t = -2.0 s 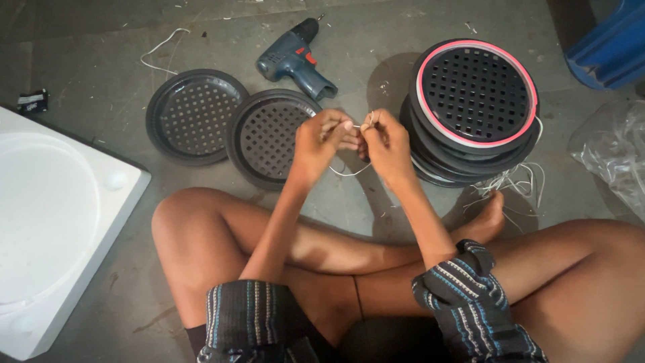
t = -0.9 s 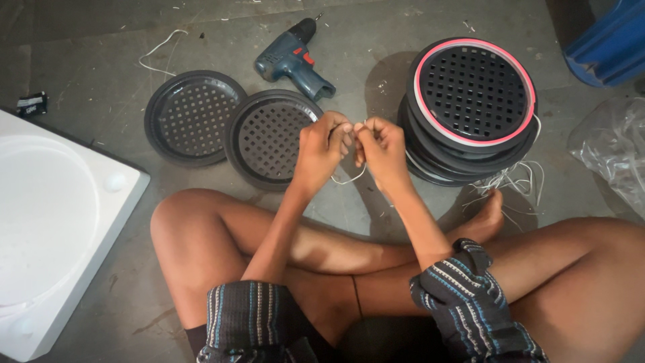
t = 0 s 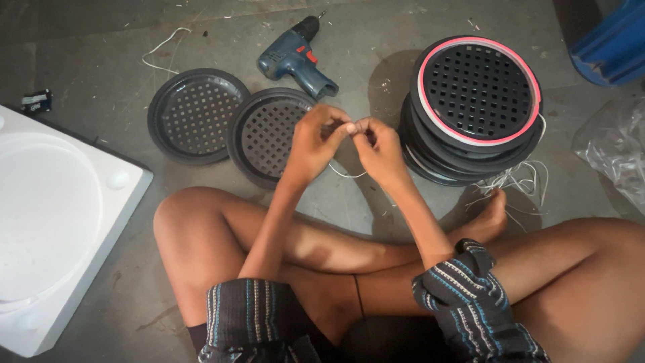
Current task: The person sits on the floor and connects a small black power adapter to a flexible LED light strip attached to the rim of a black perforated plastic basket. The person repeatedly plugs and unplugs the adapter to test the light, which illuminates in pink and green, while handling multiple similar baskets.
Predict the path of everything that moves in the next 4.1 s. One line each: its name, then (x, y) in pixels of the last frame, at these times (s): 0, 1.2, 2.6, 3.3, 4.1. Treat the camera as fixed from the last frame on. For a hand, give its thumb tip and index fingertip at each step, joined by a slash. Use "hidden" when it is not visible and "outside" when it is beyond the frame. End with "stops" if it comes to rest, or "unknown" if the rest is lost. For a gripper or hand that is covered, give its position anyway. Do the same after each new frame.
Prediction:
black perforated basket with pink LED strip and white wire: (276, 137) (277, 140) (290, 139) stops
small black power adapter: hidden (370, 145) (370, 145) (376, 135) (342, 117)
left hand: (349, 127)/(344, 121) (335, 133)/(315, 123) (326, 166)/(328, 165) (385, 153)/(377, 121) (354, 129)/(350, 100)
right hand: (353, 131)/(351, 135) (368, 123)/(369, 124) (397, 108)/(399, 111) (415, 109)/(411, 113) (367, 122)/(366, 124)

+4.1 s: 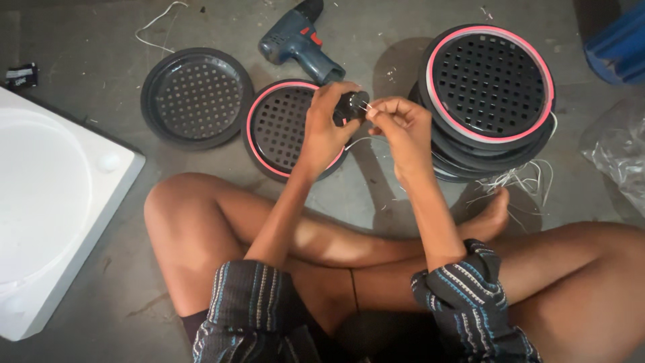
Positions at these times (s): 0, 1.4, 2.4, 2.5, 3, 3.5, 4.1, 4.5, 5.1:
small black power adapter: (351, 106) (353, 108) (351, 109) (351, 109) (354, 110) (356, 111) (356, 111) (347, 116) (334, 109)
left hand: (358, 119)/(356, 89) (356, 120)/(356, 95) (359, 120)/(353, 98) (358, 120)/(353, 99) (353, 122)/(355, 100) (351, 125)/(357, 103) (350, 127)/(355, 103) (356, 131)/(343, 102) (341, 116)/(330, 87)
right hand: (372, 113)/(371, 114) (368, 116)/(371, 117) (363, 117)/(371, 120) (362, 118)/(369, 120) (365, 118)/(368, 120) (368, 120)/(369, 121) (371, 119)/(369, 122) (369, 117)/(364, 117) (360, 121)/(356, 118)

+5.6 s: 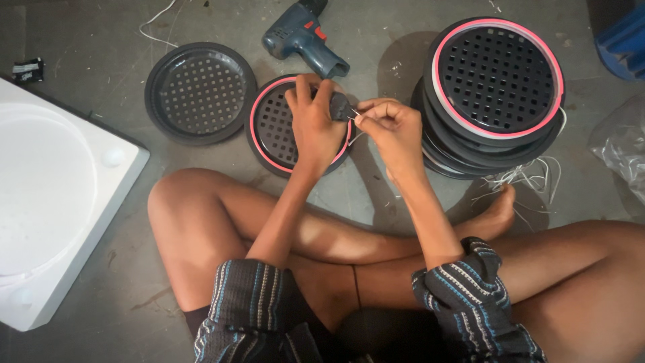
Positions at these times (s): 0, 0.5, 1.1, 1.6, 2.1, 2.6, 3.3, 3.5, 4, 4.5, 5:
small black power adapter: (338, 106) (342, 106) (342, 109) (342, 110) (342, 110) (343, 111) (343, 115) (345, 117) (340, 116) (333, 114) (331, 120)
left hand: (344, 109)/(339, 91) (349, 107)/(339, 90) (352, 112)/(339, 92) (346, 109)/(340, 92) (343, 108)/(340, 92) (344, 116)/(340, 93) (347, 120)/(343, 100) (352, 123)/(343, 101) (341, 123)/(339, 98) (338, 121)/(334, 97) (336, 131)/(333, 101)
right hand: (359, 121)/(363, 122) (358, 122)/(360, 123) (359, 125)/(361, 125) (359, 124)/(361, 125) (359, 123)/(362, 125) (359, 127)/(361, 128) (359, 131)/(362, 134) (360, 130)/(362, 132) (357, 129)/(362, 132) (353, 131)/(355, 131) (349, 133)/(351, 132)

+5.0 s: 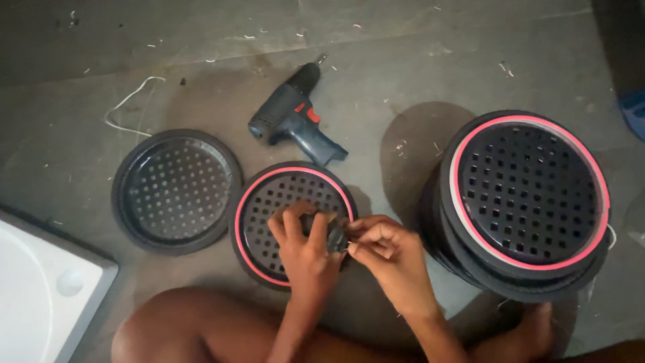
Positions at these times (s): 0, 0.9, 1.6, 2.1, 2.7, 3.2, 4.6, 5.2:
small black power adapter: (331, 234) (332, 236) (331, 237) (331, 237) (349, 227) (342, 219) (316, 217) (332, 221)
left hand: (337, 242)/(332, 216) (334, 243)/(329, 218) (336, 241)/(327, 219) (334, 244)/(328, 220) (354, 242)/(357, 213) (342, 228)/(344, 207) (332, 236)/(320, 202) (340, 241)/(347, 204)
right hand: (353, 248)/(355, 248) (353, 251)/(355, 250) (350, 253)/(352, 252) (350, 251)/(352, 250) (371, 244)/(371, 240) (373, 239)/(376, 241) (350, 245)/(352, 243) (353, 241)/(355, 242)

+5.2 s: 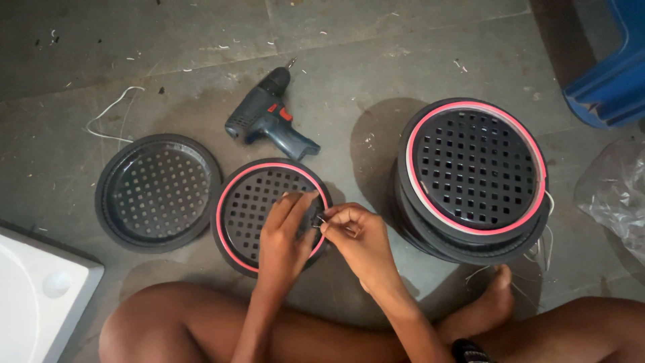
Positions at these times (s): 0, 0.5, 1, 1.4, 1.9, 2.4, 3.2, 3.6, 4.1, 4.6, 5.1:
small black power adapter: (306, 215) (296, 210) (291, 207) (291, 207) (291, 207) (291, 207) (291, 207) (291, 207) (311, 208) (308, 207) (309, 213)
left hand: (312, 229)/(314, 192) (300, 223)/(298, 192) (315, 221)/(315, 216) (312, 219)/(309, 219) (316, 219)/(310, 218) (314, 219)/(310, 218) (314, 222)/(310, 219) (302, 228)/(276, 191) (310, 229)/(299, 194) (306, 227)/(294, 194) (301, 229)/(291, 196)
right hand: (325, 229)/(327, 230) (327, 226)/(330, 226) (324, 224)/(325, 225) (345, 229)/(390, 179) (450, 216)/(489, 173) (387, 222)/(418, 170) (320, 228)/(327, 222) (329, 220)/(330, 224) (335, 218)/(340, 219) (332, 222)/(337, 221) (330, 224)/(337, 224)

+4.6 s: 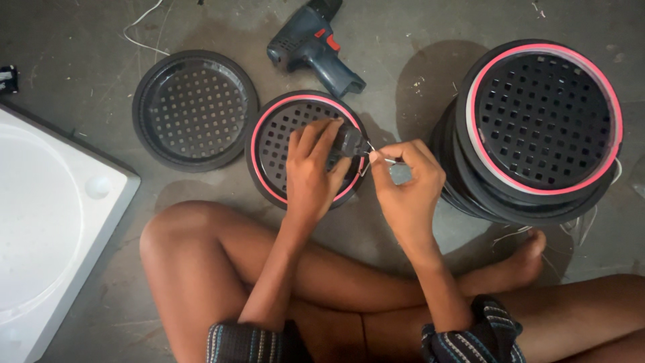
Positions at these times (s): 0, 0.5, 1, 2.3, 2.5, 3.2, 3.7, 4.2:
black perforated basket with pink LED strip and white wire: (306, 149) (306, 149) (306, 149) (306, 149) (306, 149) (306, 149) (306, 149) (321, 147)
small black power adapter: (348, 141) (349, 148) (350, 147) (351, 145) (352, 146) (268, 131) (359, 160) (393, 160)
left hand: (345, 159)/(339, 119) (340, 160)/(337, 121) (334, 157)/(340, 119) (338, 158)/(340, 121) (338, 158)/(341, 121) (285, 132)/(261, 119) (364, 180)/(358, 157) (281, 138)/(264, 152)
right hand: (376, 154)/(382, 154) (374, 156)/(382, 157) (374, 158)/(377, 159) (380, 149)/(385, 152) (377, 151)/(382, 154) (361, 159)/(377, 155) (362, 186)/(368, 155) (372, 171)/(401, 151)

